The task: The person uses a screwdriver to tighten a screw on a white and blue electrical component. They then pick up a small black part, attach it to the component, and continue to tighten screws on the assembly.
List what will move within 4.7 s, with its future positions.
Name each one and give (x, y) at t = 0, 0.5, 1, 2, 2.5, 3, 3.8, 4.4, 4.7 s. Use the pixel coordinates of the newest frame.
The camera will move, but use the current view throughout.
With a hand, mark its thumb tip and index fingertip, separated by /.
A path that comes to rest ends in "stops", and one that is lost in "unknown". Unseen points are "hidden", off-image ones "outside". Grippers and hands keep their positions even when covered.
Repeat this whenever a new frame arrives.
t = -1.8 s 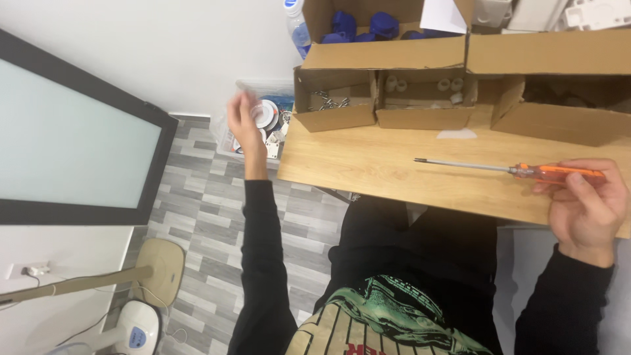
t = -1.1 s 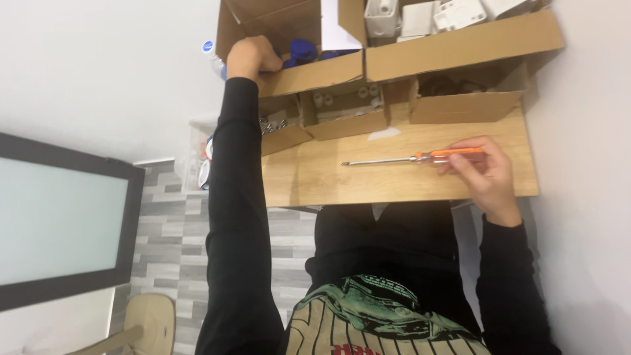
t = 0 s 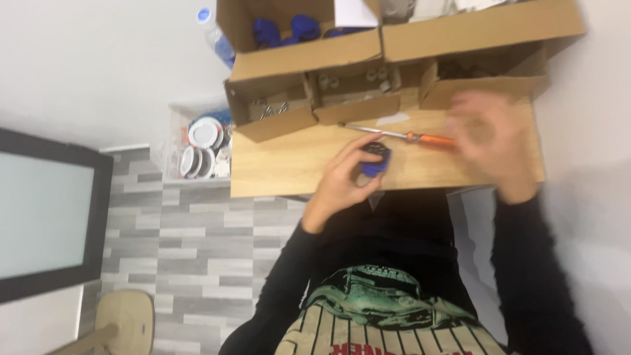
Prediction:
black square gasket: hidden hidden hidden (401, 167) (382, 163) stops
left hand: (383, 173)/(380, 160) (393, 185)/(377, 161) (394, 189)/(383, 157) (376, 183)/(369, 158) (372, 174)/(365, 152) (373, 170)/(376, 157) (369, 165)/(375, 162) stops
right hand: (452, 122)/(454, 112) (461, 51)/(483, 65) (462, 75)/(482, 62) (414, 163)/(417, 157) (402, 165)/(402, 160) (395, 161)/(395, 161) (392, 163)/(392, 163) stops

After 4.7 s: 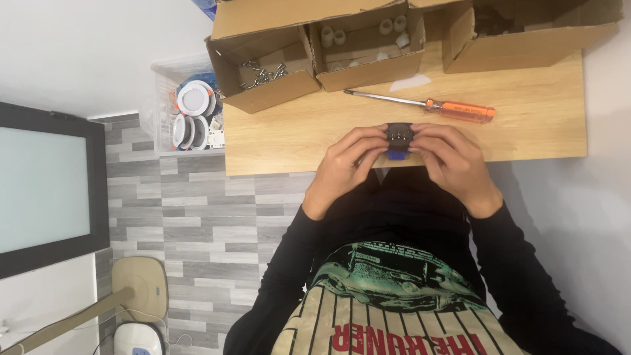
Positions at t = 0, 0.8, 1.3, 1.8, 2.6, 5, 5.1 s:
blue socket with black back: (398, 140) (394, 145) (392, 148) (387, 147) (385, 151) (352, 123) (346, 125)
black square gasket: (398, 136) (394, 143) (392, 147) (387, 147) (385, 152) (357, 122) (355, 123)
white socket housing: hidden hidden hidden hidden hidden (462, 113) (421, 129)
left hand: (386, 147)/(392, 145) (398, 175)/(382, 146) (398, 173)/(383, 133) (396, 169)/(380, 131) (392, 177)/(380, 125) (359, 149)/(337, 107) (356, 152)/(335, 109)
right hand: (409, 142)/(410, 141) (409, 157)/(407, 154) (406, 161)/(405, 159) (402, 135)/(398, 128) (400, 136)/(397, 128) (459, 131)/(474, 87) (405, 162)/(428, 110)

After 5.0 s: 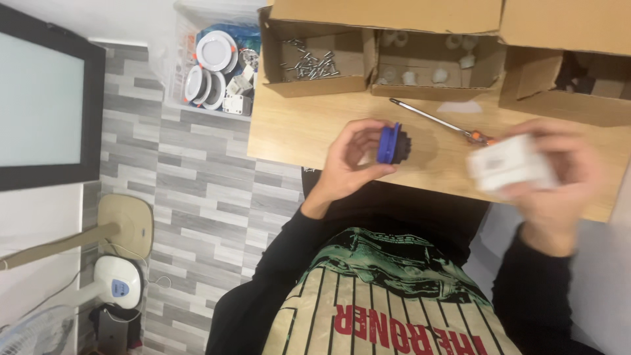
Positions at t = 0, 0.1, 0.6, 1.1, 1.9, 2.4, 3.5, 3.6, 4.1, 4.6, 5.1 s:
blue socket with black back: (393, 144) (389, 146) (419, 160) (425, 162) (425, 160) (425, 161) (423, 157) (422, 161) (421, 161) (411, 147) (411, 161)
white socket housing: (511, 166) (462, 167) (436, 156) (436, 152) (426, 152) (427, 161) (417, 171) (416, 172) (416, 171) (407, 155) (407, 167)
small white cable gland: hidden hidden hidden hidden hidden hidden hidden hidden (394, 52) (466, 150) (444, 182)
left hand: (394, 171)/(383, 123) (392, 176)/(382, 128) (422, 185)/(423, 142) (429, 179)/(434, 150) (431, 183)/(440, 160) (427, 183)/(437, 162) (423, 181)/(439, 150) (422, 184)/(436, 154) (425, 185)/(434, 154) (430, 184)/(418, 143) (418, 184)/(422, 153)
right hand: (502, 184)/(531, 143) (435, 194)/(475, 150) (394, 177)/(429, 137) (405, 180)/(441, 136) (412, 176)/(439, 140) (413, 186)/(434, 137) (390, 46)/(401, 43) (396, 41)/(404, 35) (395, 64)/(383, 49) (447, 165)/(460, 144) (438, 189)/(445, 176)

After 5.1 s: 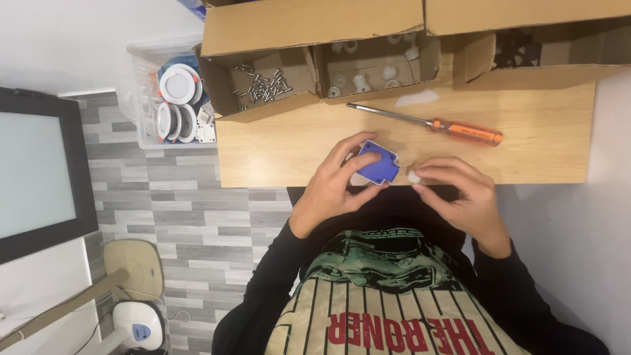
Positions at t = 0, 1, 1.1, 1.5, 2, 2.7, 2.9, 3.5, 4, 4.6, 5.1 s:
orange-handled screwdriver: (429, 122) (429, 122) (429, 122) (429, 122) (429, 122) (431, 128) (444, 130) (289, 64) (283, 67) (464, 112) (492, 138)
blue socket with black back: (377, 164) (384, 171) (384, 173) (396, 185) (403, 189) (390, 160) (390, 157) (381, 151) (382, 150) (384, 159) (384, 159)
white socket housing: (374, 170) (390, 153) (390, 153) (396, 162) (400, 162) (386, 164) (385, 161) (377, 154) (378, 154) (380, 162) (380, 162)
small metal screw: hidden hidden hidden hidden hidden hidden hidden hidden (246, 71) (317, 105) (334, 136)
left hand: (389, 183)/(384, 154) (404, 188)/(384, 159) (404, 187)/(384, 162) (402, 189)/(399, 185) (405, 191)/(409, 199) (406, 181)/(387, 151) (406, 178)/(386, 149) (400, 165)/(377, 141) (399, 166)/(378, 140) (331, 143)/(314, 116) (342, 143)/(338, 133)
right hand: (410, 185)/(413, 171) (410, 176)/(414, 165) (409, 175)/(412, 162) (427, 159)/(416, 170) (430, 142)/(421, 177) (461, 141)/(482, 130) (504, 150)/(529, 126) (337, 76)/(334, 56) (332, 76)/(330, 52) (590, 129)/(538, 65) (616, 138)/(561, 101)

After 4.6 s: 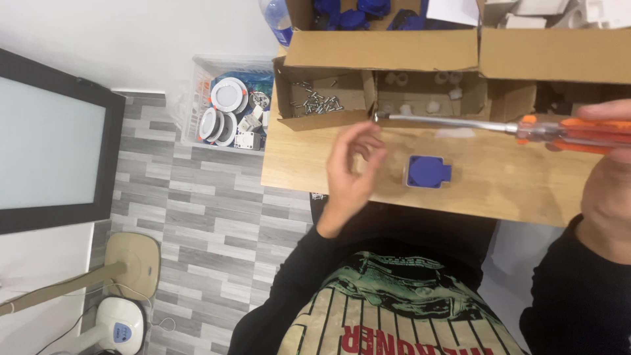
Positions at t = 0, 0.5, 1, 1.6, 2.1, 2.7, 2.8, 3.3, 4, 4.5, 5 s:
orange-handled screwdriver: (521, 129) (535, 160) (552, 164) (538, 172) (510, 178) (501, 179) (510, 182) stops
blue socket with black back: (429, 172) (429, 172) (429, 172) (434, 176) (433, 181) stops
white socket housing: (422, 174) (422, 174) (422, 174) (418, 187) (414, 189) stops
small metal screw: (376, 117) (387, 145) (422, 169) (451, 178) (457, 176) (457, 180) (461, 176) (461, 179) (463, 178) (465, 177) (469, 175)
left hand: (384, 151)/(374, 124) (397, 150)/(395, 140) (422, 178)/(424, 167) (433, 188)/(454, 164) (428, 201)/(451, 166) (430, 200)/(452, 167) stops
right hand: outside/(579, 109) outside/(597, 145) outside/(612, 137) (574, 176)/(555, 151) (536, 185)/(510, 150) (542, 138)/(548, 135) (551, 168)/(540, 145) (505, 203)/(529, 153) (526, 208)/(517, 178) (479, 218)/(540, 160) (517, 216)/(531, 176)

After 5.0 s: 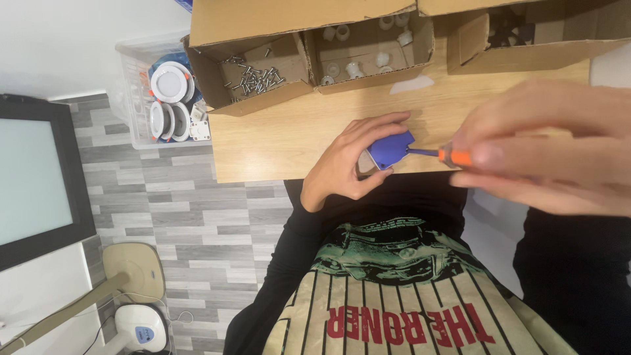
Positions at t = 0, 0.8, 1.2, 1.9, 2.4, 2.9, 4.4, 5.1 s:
orange-handled screwdriver: (456, 155) (460, 159) (463, 153) (462, 151) (465, 148) (457, 152) (423, 74) (300, 51)
blue socket with black back: (390, 150) (391, 150) (392, 150) (391, 149) (391, 148) (392, 148) (384, 140) (378, 145)
left hand: (392, 167)/(406, 131) (393, 168)/(407, 131) (395, 168)/(408, 130) (395, 168)/(407, 129) (396, 168)/(407, 128) (396, 168)/(407, 129) (402, 172)/(389, 118) (390, 174)/(379, 119)
right hand: (469, 186)/(468, 149) (504, 167)/(458, 160) (426, 179)/(501, 142) (457, 171)/(470, 136) (500, 177)/(492, 138) (464, 151)/(502, 166) (467, 77)/(453, 36) (317, 59)/(318, 34)

